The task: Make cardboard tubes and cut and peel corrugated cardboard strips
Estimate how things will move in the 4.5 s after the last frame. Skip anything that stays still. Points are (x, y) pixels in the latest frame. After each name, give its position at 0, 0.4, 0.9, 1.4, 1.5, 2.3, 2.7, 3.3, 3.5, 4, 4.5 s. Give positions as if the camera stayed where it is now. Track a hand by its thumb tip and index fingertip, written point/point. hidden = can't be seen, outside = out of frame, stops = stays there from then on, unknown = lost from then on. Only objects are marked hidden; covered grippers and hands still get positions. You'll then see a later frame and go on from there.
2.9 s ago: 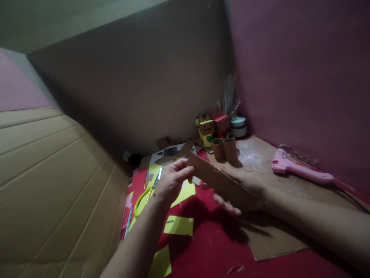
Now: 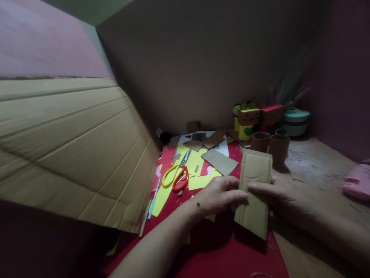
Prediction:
small rectangular cardboard piece: (254, 193) (253, 196) (254, 198) (251, 191) (251, 191) (251, 190) (250, 190) (250, 191) (248, 189) (244, 184) (193, 142)
scissors with red and yellow handles: (180, 169) (183, 163) (180, 169) (183, 158) (186, 158) (195, 159) (194, 159) (196, 161) (198, 161) (228, 178) (173, 142)
left hand: (250, 194)/(246, 198) (188, 170)/(186, 168) (175, 179)/(178, 171) (185, 168)/(179, 160) (188, 169)/(183, 156) (203, 169)/(195, 157) (199, 168)/(193, 157) (201, 172)/(197, 158) (203, 174)/(200, 159) (243, 200)/(232, 177) (179, 149)/(174, 141)
right hand: (248, 185)/(236, 176) (246, 185)/(236, 178) (248, 187)/(234, 172) (251, 182)/(237, 170) (251, 180)/(238, 170) (252, 180)/(253, 183) (253, 182)/(241, 173) (252, 181)/(239, 171) (251, 180)/(240, 173) (246, 180)/(244, 184) (246, 183)/(243, 184)

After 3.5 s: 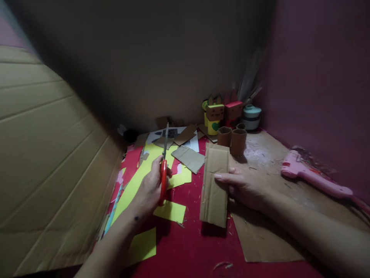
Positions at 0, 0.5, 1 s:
small rectangular cardboard piece: (215, 185) (211, 181) (161, 141)
scissors with red and yellow handles: (164, 163) (188, 181) (135, 143)
left hand: (170, 177)/(168, 160) (207, 200)/(198, 176) (144, 151)/(138, 141)
right hand: (216, 177)/(207, 170) (212, 177)/(211, 180) (211, 180)/(210, 181)

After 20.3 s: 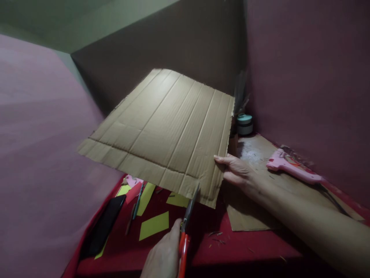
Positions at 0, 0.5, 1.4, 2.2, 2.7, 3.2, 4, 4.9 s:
scissors with red and yellow handles: (186, 230) (185, 229) (186, 227) (185, 228) (185, 228) (187, 228) (189, 232) (193, 227)
large creased cardboard sheet: (170, 133) (169, 130) (168, 126) (169, 124) (170, 124) (170, 126) (162, 135) (159, 143)
left hand: (176, 247)/(180, 220) (181, 243)/(182, 221) (182, 244)/(182, 218) (185, 243)/(183, 221) (183, 243)/(181, 218) (180, 236)/(185, 226) (181, 242)/(189, 243) (183, 240)/(189, 245)

